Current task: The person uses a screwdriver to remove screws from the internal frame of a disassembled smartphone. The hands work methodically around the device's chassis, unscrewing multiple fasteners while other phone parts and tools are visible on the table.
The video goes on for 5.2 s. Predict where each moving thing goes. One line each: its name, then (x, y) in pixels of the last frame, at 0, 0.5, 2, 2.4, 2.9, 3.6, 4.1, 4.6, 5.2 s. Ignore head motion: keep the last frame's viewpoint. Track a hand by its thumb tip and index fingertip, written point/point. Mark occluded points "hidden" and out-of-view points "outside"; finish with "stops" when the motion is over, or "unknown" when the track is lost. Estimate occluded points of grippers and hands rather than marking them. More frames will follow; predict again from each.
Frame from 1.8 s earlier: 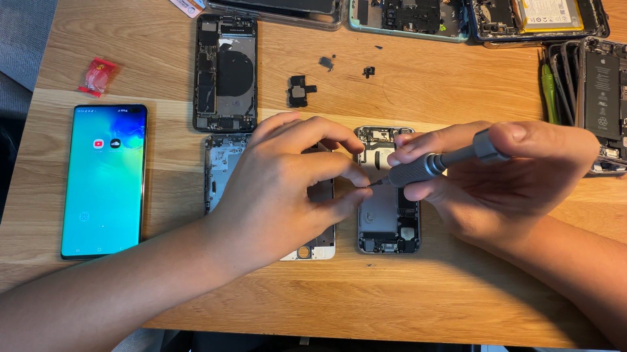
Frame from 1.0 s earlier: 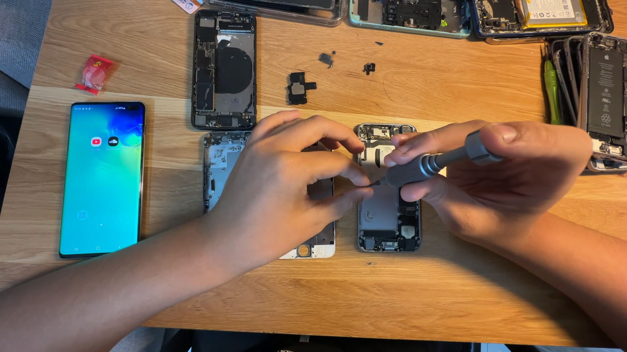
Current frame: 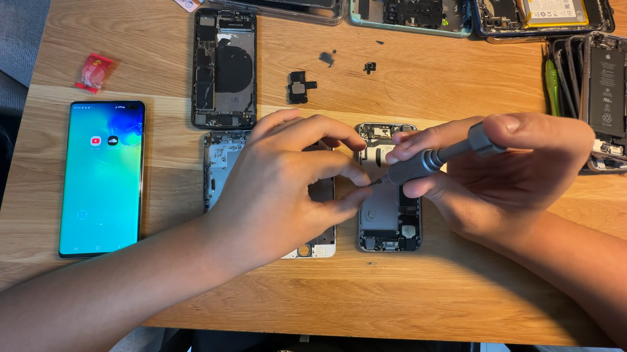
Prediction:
silver precision screwdriver: (436, 158) (450, 140) (429, 88) (423, 97) (425, 103) (423, 100) (435, 103) (444, 154) (446, 161)
left hand: (369, 195)/(366, 183) (368, 195)/(367, 183) (353, 202)/(356, 204) (352, 203)/(356, 204) (354, 204)/(358, 202) (354, 203)/(356, 203) (360, 208)/(364, 199) (379, 204)/(386, 183) (376, 199)/(383, 186)
right hand: (412, 189)/(501, 123) (425, 165)/(519, 102) (429, 102)/(463, 52) (425, 110)/(460, 77) (421, 129)/(461, 78) (409, 115)/(454, 77) (422, 116)/(486, 74) (434, 170)/(520, 115) (435, 177)/(523, 120)

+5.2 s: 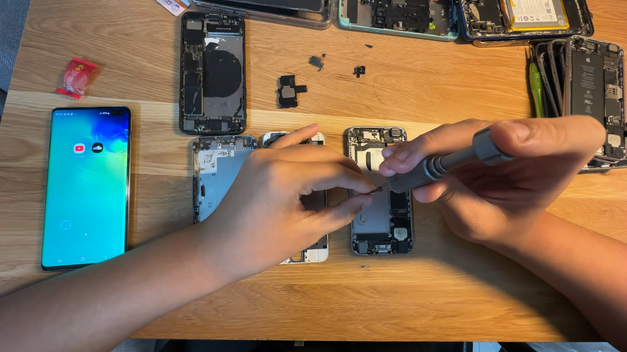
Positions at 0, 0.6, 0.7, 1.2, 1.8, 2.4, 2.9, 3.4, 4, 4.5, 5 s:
silver precision screwdriver: (437, 166) (438, 168) (435, 170) (434, 165) (433, 166) (443, 116) (400, 111) (398, 111) (436, 123) (434, 132) (436, 138)
left hand: (369, 204)/(375, 191) (369, 207)/(374, 194) (370, 206)/(375, 195) (370, 209)/(374, 191) (369, 205)/(367, 197) (355, 212)/(357, 211) (355, 217)/(356, 217) (355, 218)/(354, 216) (368, 191)/(363, 176) (364, 189)/(363, 183) (364, 186)/(364, 180)
right hand: (426, 182)/(510, 126) (426, 180)/(509, 131) (423, 183)/(493, 134) (427, 184)/(508, 129) (426, 184)/(505, 130) (428, 127)/(510, 84) (391, 121)/(439, 89) (389, 121)/(434, 85) (426, 145)/(499, 80) (426, 159)/(499, 93) (426, 165)/(507, 104)

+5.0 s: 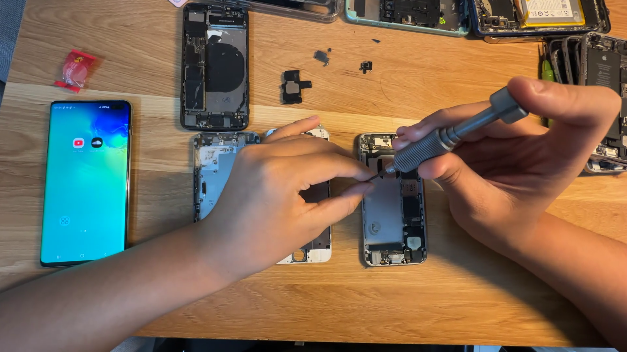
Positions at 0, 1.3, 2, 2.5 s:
silver precision screwdriver: (447, 138) (407, 105) (405, 105) (401, 111)
left hand: (370, 187)/(370, 181) (360, 212)/(358, 212) stops
right hand: (435, 166)/(524, 103) (393, 119)/(449, 75) (392, 117)/(448, 73) (388, 136)/(436, 89)

